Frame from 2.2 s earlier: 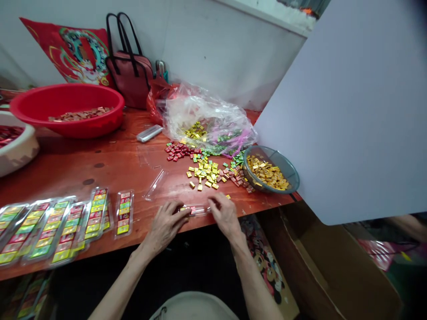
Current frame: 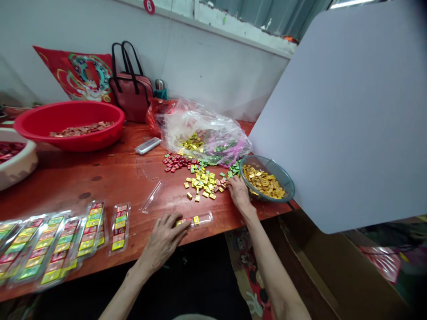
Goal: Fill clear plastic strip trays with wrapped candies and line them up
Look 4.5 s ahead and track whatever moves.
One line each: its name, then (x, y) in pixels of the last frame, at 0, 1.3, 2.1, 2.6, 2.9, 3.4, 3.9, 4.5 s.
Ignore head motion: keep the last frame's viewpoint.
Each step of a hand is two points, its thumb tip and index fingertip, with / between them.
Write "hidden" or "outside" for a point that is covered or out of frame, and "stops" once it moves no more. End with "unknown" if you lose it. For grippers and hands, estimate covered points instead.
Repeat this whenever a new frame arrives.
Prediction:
green wrapped candy: hidden hidden (207, 208) (204, 211) (202, 217) (196, 217) stops
pink wrapped candy: hidden (224, 202) (224, 202) (224, 202) (224, 202) (224, 202) (224, 205) (203, 217)
right hand: (230, 184)/(224, 185) (222, 171)/(220, 171) (209, 203)/(208, 206) (207, 211)/(204, 213) (205, 222)/(199, 222) (201, 224)/(195, 221) (220, 206)/(219, 203) (202, 220)/(200, 216)

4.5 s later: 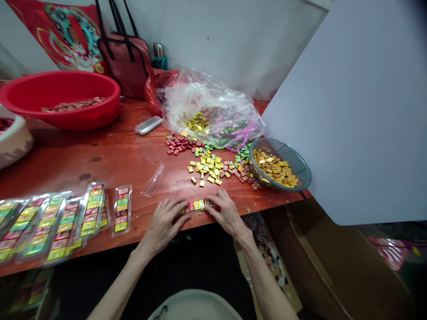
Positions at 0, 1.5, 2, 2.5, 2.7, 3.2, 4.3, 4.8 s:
clear plastic strip tray: (198, 205) (195, 210) (194, 209) (194, 209) (194, 209) (195, 208) (122, 209) (111, 209)
red wrapped candy: hidden hidden hidden hidden (191, 153) (210, 188) hidden hidden
left hand: (189, 215)/(191, 203) (188, 221)/(185, 198) (187, 220)/(184, 197) (186, 218)/(184, 196) (186, 218)/(184, 197) (188, 219)/(186, 199) (123, 227)/(125, 219) (119, 222)/(124, 216)
right hand: (206, 206)/(204, 202) (222, 193)/(218, 190) (190, 150)/(190, 148) unknown

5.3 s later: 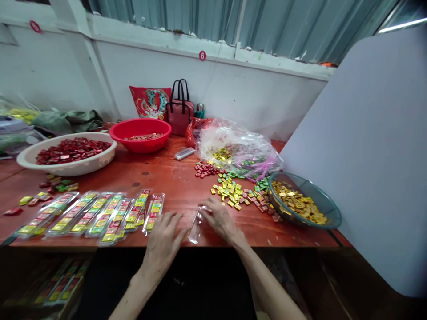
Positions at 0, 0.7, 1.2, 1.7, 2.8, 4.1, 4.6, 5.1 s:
clear plastic strip tray: (197, 225) (201, 228) (213, 225) (211, 227) (207, 226) (210, 226) stops
yellow wrapped candy: hidden (212, 189) (226, 203) (227, 208) (211, 224) (200, 222) stops
left hand: (186, 225)/(182, 214) (200, 230)/(202, 230) (204, 230)/(207, 226) (205, 228)/(207, 229) (205, 229)/(206, 229) (205, 230)/(206, 226) (205, 229)/(205, 216) (204, 229)/(206, 218)
right hand: (200, 209)/(198, 207) (214, 186)/(212, 185) (228, 203)/(224, 197) (229, 209)/(226, 204) (216, 223)/(213, 223) (217, 223)/(215, 227) (212, 179)/(209, 180) (209, 178)/(209, 179)

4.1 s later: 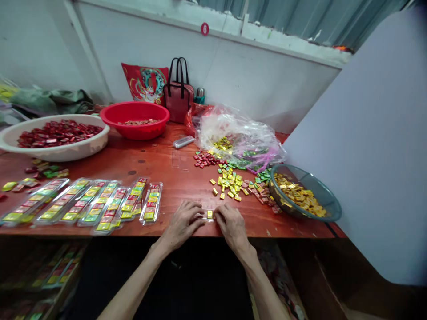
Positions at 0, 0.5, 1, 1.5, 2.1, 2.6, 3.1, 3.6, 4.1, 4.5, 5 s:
red wrapped candy: hidden hidden (207, 167) (219, 204) (214, 209) (210, 213) stops
yellow wrapped candy: hidden hidden hidden hidden hidden hidden hidden hidden (224, 193) (229, 201) (227, 206)
left hand: (205, 220)/(205, 216) (205, 220)/(205, 207) (204, 220)/(205, 209) (205, 220)/(206, 209) (204, 218)/(204, 204) (205, 219)/(205, 205) stops
right hand: (217, 213)/(215, 218) (213, 169)/(209, 170) (210, 168)/(209, 169) (221, 204)/(219, 205) (206, 217)/(204, 217) (255, 177)/(252, 175) (247, 179)/(246, 180) (244, 181)/(240, 181) (222, 197)/(223, 197) (231, 196)/(229, 200) (227, 201)/(226, 207)

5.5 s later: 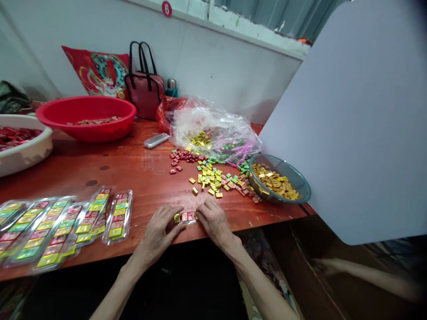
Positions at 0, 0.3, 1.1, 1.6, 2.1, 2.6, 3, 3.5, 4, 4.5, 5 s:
green wrapped candy: hidden hidden hidden (215, 162) (217, 186) (214, 197) (208, 204) (202, 211) (200, 213) stops
right hand: (198, 212)/(197, 217) (215, 189)/(211, 190) (216, 166)/(217, 166) (216, 163)/(214, 162) (221, 184)/(218, 181) (217, 195)/(216, 190) (210, 203)/(207, 202) (203, 210)/(201, 216) (200, 210)/(199, 214) (203, 214)/(197, 212) (232, 205)/(228, 201)

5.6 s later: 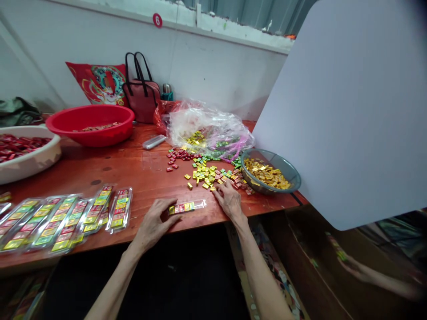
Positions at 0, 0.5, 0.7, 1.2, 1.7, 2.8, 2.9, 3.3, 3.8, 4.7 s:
clear plastic strip tray: (188, 206) (187, 206) (186, 205) (186, 206) (185, 205) (180, 207) (182, 207) (182, 207) (183, 210) (114, 209)
yellow wrapped candy: (213, 188) (212, 189) (203, 200) (197, 203) (193, 203) hidden hidden hidden hidden hidden
left hand: (180, 214)/(179, 200) (179, 213)/(178, 200) (179, 214)/(178, 201) (179, 213)/(179, 200) (178, 213)/(178, 200) (178, 213)/(178, 200) (178, 213)/(178, 200) (179, 215)/(178, 205) (177, 223)/(178, 216) (120, 223)/(118, 217)
right hand: (215, 190)/(215, 189) (212, 192)/(214, 193) (204, 202)/(206, 204) (201, 204)/(201, 206) (201, 193)/(199, 194) (195, 202)/(196, 202) (194, 203)/(195, 204) (194, 200)/(196, 201) (193, 200)/(194, 199) (108, 187)/(107, 184)

